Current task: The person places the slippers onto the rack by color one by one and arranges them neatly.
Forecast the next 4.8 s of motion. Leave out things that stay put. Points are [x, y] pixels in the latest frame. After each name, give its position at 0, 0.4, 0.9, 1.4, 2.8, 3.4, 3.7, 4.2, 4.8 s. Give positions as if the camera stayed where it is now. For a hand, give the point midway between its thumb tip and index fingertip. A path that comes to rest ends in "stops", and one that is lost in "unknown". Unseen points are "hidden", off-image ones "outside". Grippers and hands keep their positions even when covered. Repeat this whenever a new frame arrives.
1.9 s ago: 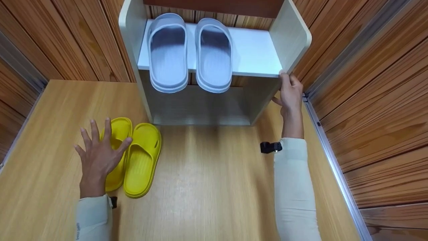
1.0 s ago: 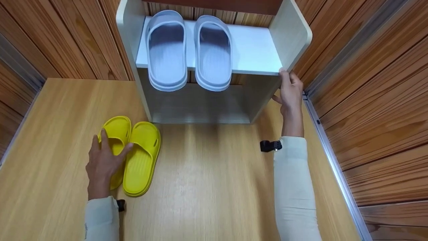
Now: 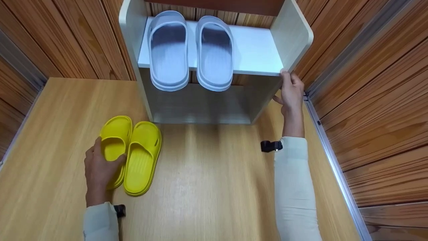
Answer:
yellow slipper: [114, 151] [110, 149] [115, 146] [130, 147] [161, 138] [166, 130] [167, 128] [172, 123] [176, 117]
left hand: [115, 147] [110, 146] [115, 143] [129, 145] [160, 135] [167, 128] [169, 126] [173, 121] [178, 115]

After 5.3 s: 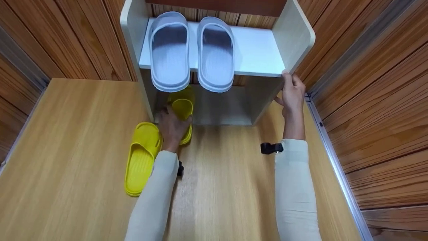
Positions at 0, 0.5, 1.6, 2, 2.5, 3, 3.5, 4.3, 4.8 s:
left hand: [183, 110] [180, 109] [180, 107] [181, 108] [179, 120] [166, 132] [146, 146] [136, 171] [140, 180]

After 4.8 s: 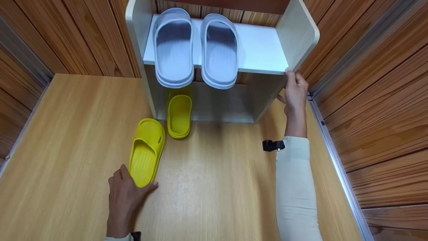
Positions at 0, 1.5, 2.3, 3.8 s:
yellow slipper: [146, 153] [147, 152] [158, 147] [188, 126]
left hand: [142, 176] [144, 175] [154, 171] [184, 149]

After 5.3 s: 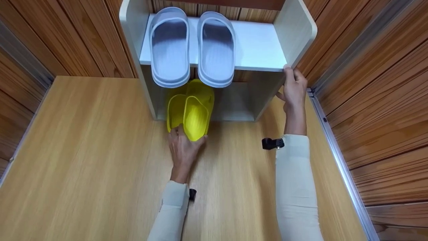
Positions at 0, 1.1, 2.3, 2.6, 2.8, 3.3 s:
yellow slipper: [199, 110] [205, 106] [207, 107] stops
left hand: [198, 128] [207, 124] [210, 123] stops

